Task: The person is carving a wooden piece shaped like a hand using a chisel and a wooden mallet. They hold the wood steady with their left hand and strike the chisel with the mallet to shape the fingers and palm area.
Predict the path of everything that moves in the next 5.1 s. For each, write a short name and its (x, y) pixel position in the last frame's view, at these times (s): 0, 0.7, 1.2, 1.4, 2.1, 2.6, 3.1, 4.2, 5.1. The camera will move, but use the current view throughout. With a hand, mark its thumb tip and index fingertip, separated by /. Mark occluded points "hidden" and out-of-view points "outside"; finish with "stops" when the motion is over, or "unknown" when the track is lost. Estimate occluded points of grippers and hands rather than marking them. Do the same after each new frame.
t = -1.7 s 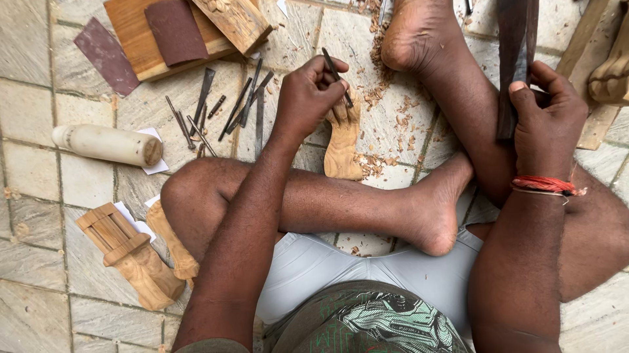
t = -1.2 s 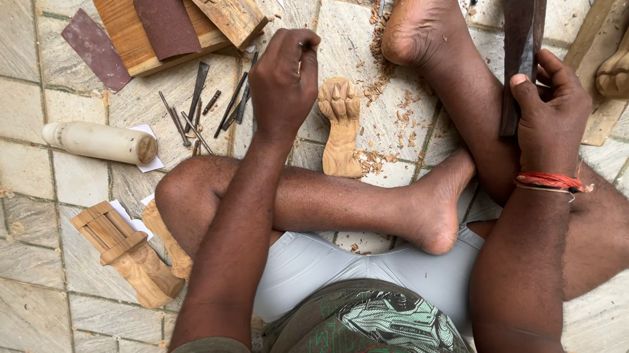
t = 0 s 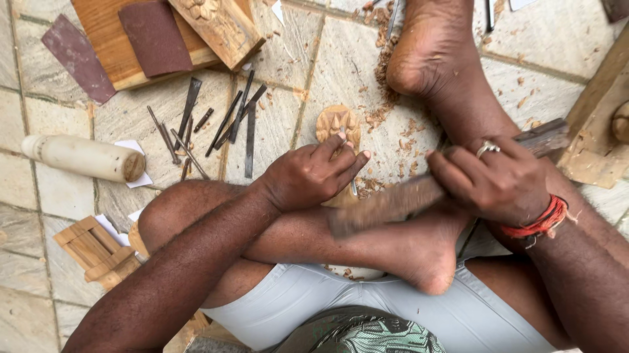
dark wooden mallet bar: (447, 181) (438, 185) (436, 194) (437, 183) (436, 194) (435, 192) (432, 185) (436, 189) (431, 200)
right hand: (446, 165)/(435, 153) (424, 177)/(435, 156) (431, 172)/(431, 156) (433, 174)/(434, 158) (428, 176)/(438, 164) (420, 178)/(435, 165) (428, 175)/(429, 161) (433, 167)/(434, 157) (435, 175)/(435, 165)

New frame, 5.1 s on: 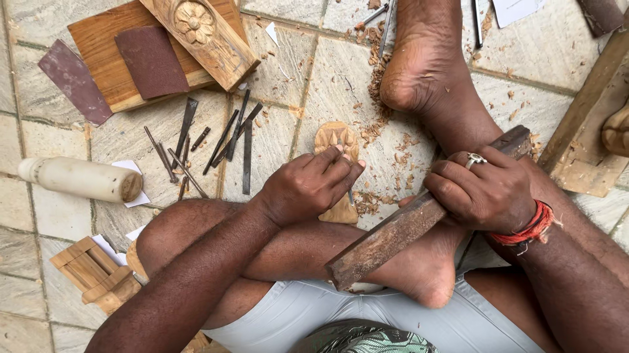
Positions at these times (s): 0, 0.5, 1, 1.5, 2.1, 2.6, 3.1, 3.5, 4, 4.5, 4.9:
dark wooden mallet bar: (429, 209) (428, 192) (427, 183) (435, 202) (435, 196) (441, 183) (578, 55) (574, 39) (556, 78) (593, 36) outside
thin metal chisel: (349, 190) (349, 189) (343, 172) (352, 189) (356, 181) hidden hidden hidden hidden (248, 126) (273, 127)
wooden piece with carved fingers: (337, 171) (338, 172) (341, 173) (340, 173) (339, 172) (346, 176) (346, 176) (361, 143) (361, 118) (367, 61) (367, 61)
left hand: (344, 174)/(358, 161) (344, 173)/(359, 163) (337, 164)/(352, 151) (345, 178)/(360, 162) (345, 172)/(362, 157) (325, 137)/(333, 128) (344, 161)/(312, 152) (364, 173)/(346, 153) (360, 152)/(386, 141) (251, 125)/(272, 120) (257, 110)/(278, 116)
right hand: (433, 183)/(433, 174) (423, 183)/(431, 168) (430, 186)/(433, 167) (436, 191)/(435, 172) (427, 178)/(437, 165) (444, 168)/(453, 151) (560, 78)/(603, 73) (551, 81)/(575, 73) (539, 117)/(557, 107) (566, 90)/(601, 78) (604, 62)/outside

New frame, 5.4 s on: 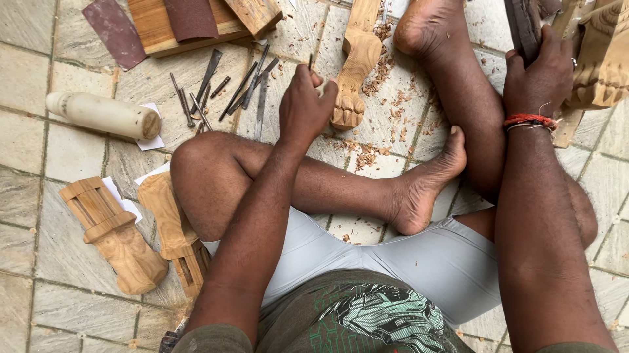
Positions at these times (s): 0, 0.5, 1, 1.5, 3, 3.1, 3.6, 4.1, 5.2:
dark wooden mallet bar: (526, 34) (517, 34) (519, 46) (517, 53) (590, 16) (594, 52) (541, 141) (528, 143) (436, 102)
thin metal chisel: (311, 69) (332, 68) (286, 91) (319, 93) hidden hidden (303, 107) (303, 107) hidden
wooden piece with carved fingers: (360, 59) (341, 58) (339, 65) (339, 65) (328, 72) (344, 96) stops
flat wide metal chisel: (261, 106) (261, 106) (261, 106) (261, 106) (261, 106) (261, 106) (261, 106) (280, 77) (314, 84)
left hand: (334, 82)/(317, 81) (351, 87)/(321, 69) (287, 77)/(302, 77) (331, 89)/(334, 81) (359, 106)/(314, 73) (314, 93)/(288, 75) (275, 128)/(259, 118) (292, 100)/(282, 98) (325, 94)/(315, 82)
right hand: (516, 61)/(546, 35) (511, 57)/(535, 34) (509, 63)/(532, 48) (505, 66)/(529, 51) (551, 64)/(600, 37) (555, 78)/(592, 49) (548, 121)/(552, 108) (544, 123)/(531, 115) (429, 122)/(447, 90)

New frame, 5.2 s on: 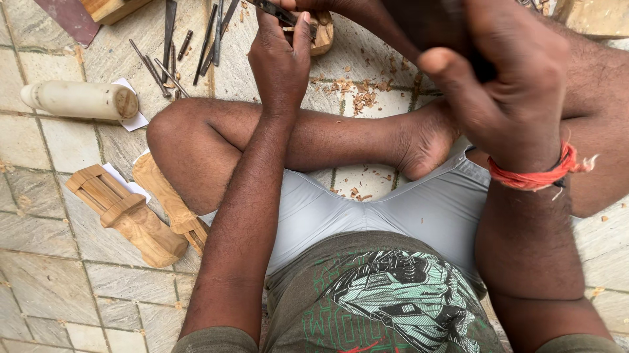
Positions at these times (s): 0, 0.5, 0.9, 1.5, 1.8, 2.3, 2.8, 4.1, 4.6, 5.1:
dark wooden mallet bar: (437, 27) (348, 14) (325, 11) (379, 20) (308, 14) (369, 15) (352, 23) (392, 25) (419, 19) (477, 34)
flat wide metal chisel: (280, 13) (299, 21) (294, 33) (282, 22) (277, 21) (269, 20) (272, 20) (273, 24) (234, 22) (270, 23)
left hand: (303, 20)/(285, 5) (309, 29)/(286, 2) (303, 30)/(298, 22) (303, 25)/(297, 13) (304, 33)/(300, 27) (294, 16)/(295, 14) (299, 20)/(298, 32) (297, 18)/(298, 10) (276, 21)/(273, 9) (283, 19)/(276, 14)
right hand: (428, 62)/(456, 1) (384, 59)/(372, 7) (387, 60)/(377, 9) (409, 61)/(412, 1) (386, 67)/(378, 15) (408, 58)/(408, 6) (403, 65)/(401, 12) (425, 56)/(427, 21) (425, 45)/(442, 13) (474, 4)/outside

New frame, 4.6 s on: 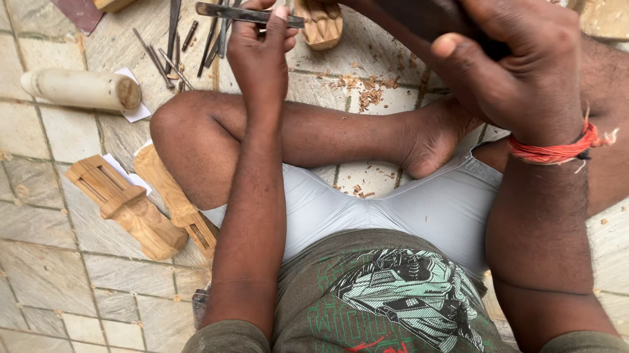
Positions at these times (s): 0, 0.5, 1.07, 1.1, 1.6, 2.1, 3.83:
dark wooden mallet bar: (437, 20) (493, 36) (455, 50) (457, 51) hidden hidden hidden
flat wide metal chisel: (250, 15) (286, 18) (329, 22) (331, 22) (332, 25) (333, 29) (250, 66)
left hand: (290, 17)/(289, 5) (297, 15)/(291, 10) (305, 8)/(307, 16) (307, 9)/(308, 16) unknown
right hand: (442, 45)/(460, 14) (492, 6)/outside (432, 30)/(450, 19) (430, 29)/(449, 17) outside outside outside

